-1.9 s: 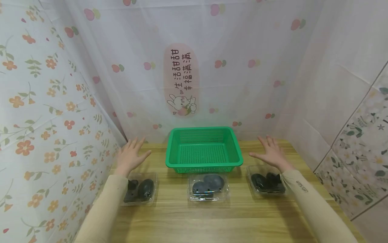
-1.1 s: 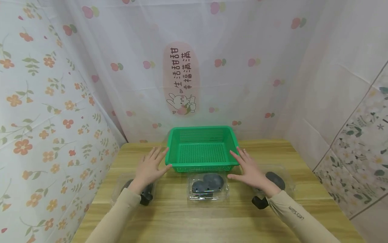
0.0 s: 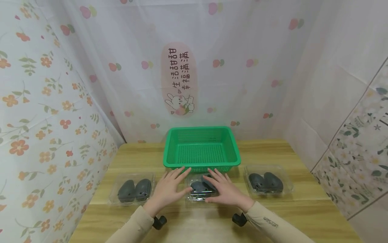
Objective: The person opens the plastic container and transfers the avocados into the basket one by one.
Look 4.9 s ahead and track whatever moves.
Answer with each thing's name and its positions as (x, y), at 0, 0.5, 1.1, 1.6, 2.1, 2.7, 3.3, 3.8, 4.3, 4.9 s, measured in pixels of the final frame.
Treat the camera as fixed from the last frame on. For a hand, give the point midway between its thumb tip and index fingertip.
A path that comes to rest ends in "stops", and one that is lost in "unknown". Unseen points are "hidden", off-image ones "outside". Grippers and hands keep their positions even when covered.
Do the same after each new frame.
left hand: (193, 180) (196, 184) (195, 185) (194, 188) (192, 187) (193, 190) stops
right hand: (206, 189) (202, 189) (198, 189) (198, 192) (198, 191) (199, 190) (199, 189) (199, 189) (199, 187) (199, 183)

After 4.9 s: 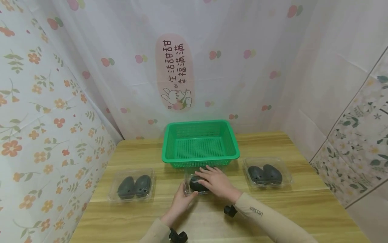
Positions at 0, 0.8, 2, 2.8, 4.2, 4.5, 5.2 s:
clear plastic clamshell container: (203, 182) (203, 183) (201, 188) (199, 189) (202, 190) (203, 190) (208, 191)
dark green avocado: hidden hidden (209, 186) (208, 193) (203, 199) (200, 199) (199, 198)
dark green avocado: (196, 184) (196, 184) (194, 191) (191, 194) (189, 190) stops
left hand: (194, 186) (194, 187) (186, 190) (183, 192) (181, 182) (182, 180) (181, 179)
right hand: (199, 178) (198, 176) (197, 172) (205, 166) (222, 165) (228, 166) (234, 170)

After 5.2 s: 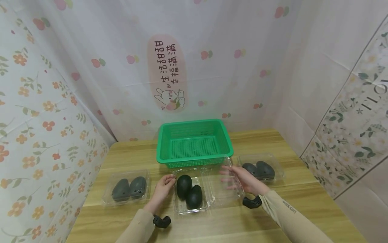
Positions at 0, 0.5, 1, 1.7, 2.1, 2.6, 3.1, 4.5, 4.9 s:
right hand: (228, 168) (229, 173) (226, 181) (226, 179) (226, 175) (226, 176) (223, 174) (191, 191) (189, 194)

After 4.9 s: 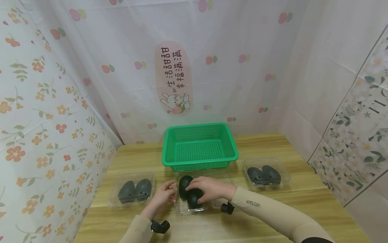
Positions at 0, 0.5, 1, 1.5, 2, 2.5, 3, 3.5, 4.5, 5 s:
dark green avocado: (195, 198) (194, 198) (195, 198) (195, 199) (196, 199) (196, 198) (196, 196) (195, 192) (197, 177) (199, 170)
right hand: (194, 197) (194, 201) (195, 202) (194, 202) (195, 202) (196, 200) (196, 198) (195, 194) (197, 180) (199, 171)

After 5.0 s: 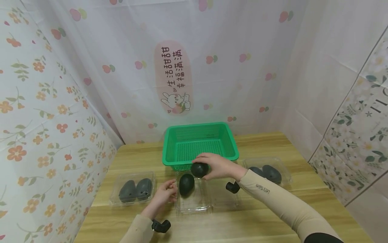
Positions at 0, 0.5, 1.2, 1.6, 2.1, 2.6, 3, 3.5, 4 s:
dark green avocado: (199, 169) (202, 160) (207, 151) (208, 147) (210, 146) (211, 146) (213, 148) (214, 149) (215, 150)
right hand: (200, 171) (202, 162) (207, 153) (207, 149) (210, 147) (211, 147) (212, 148) (214, 149) (215, 151)

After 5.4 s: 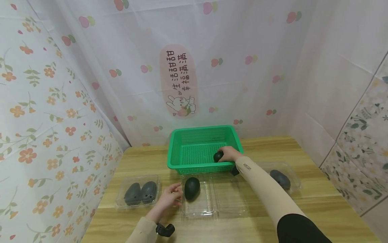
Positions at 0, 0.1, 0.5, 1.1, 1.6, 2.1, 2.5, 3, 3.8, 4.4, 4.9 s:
right hand: (220, 157) (220, 157) (219, 157) (218, 158) (219, 158) (220, 158) (218, 154) (206, 162) (194, 188) (191, 192) (191, 192)

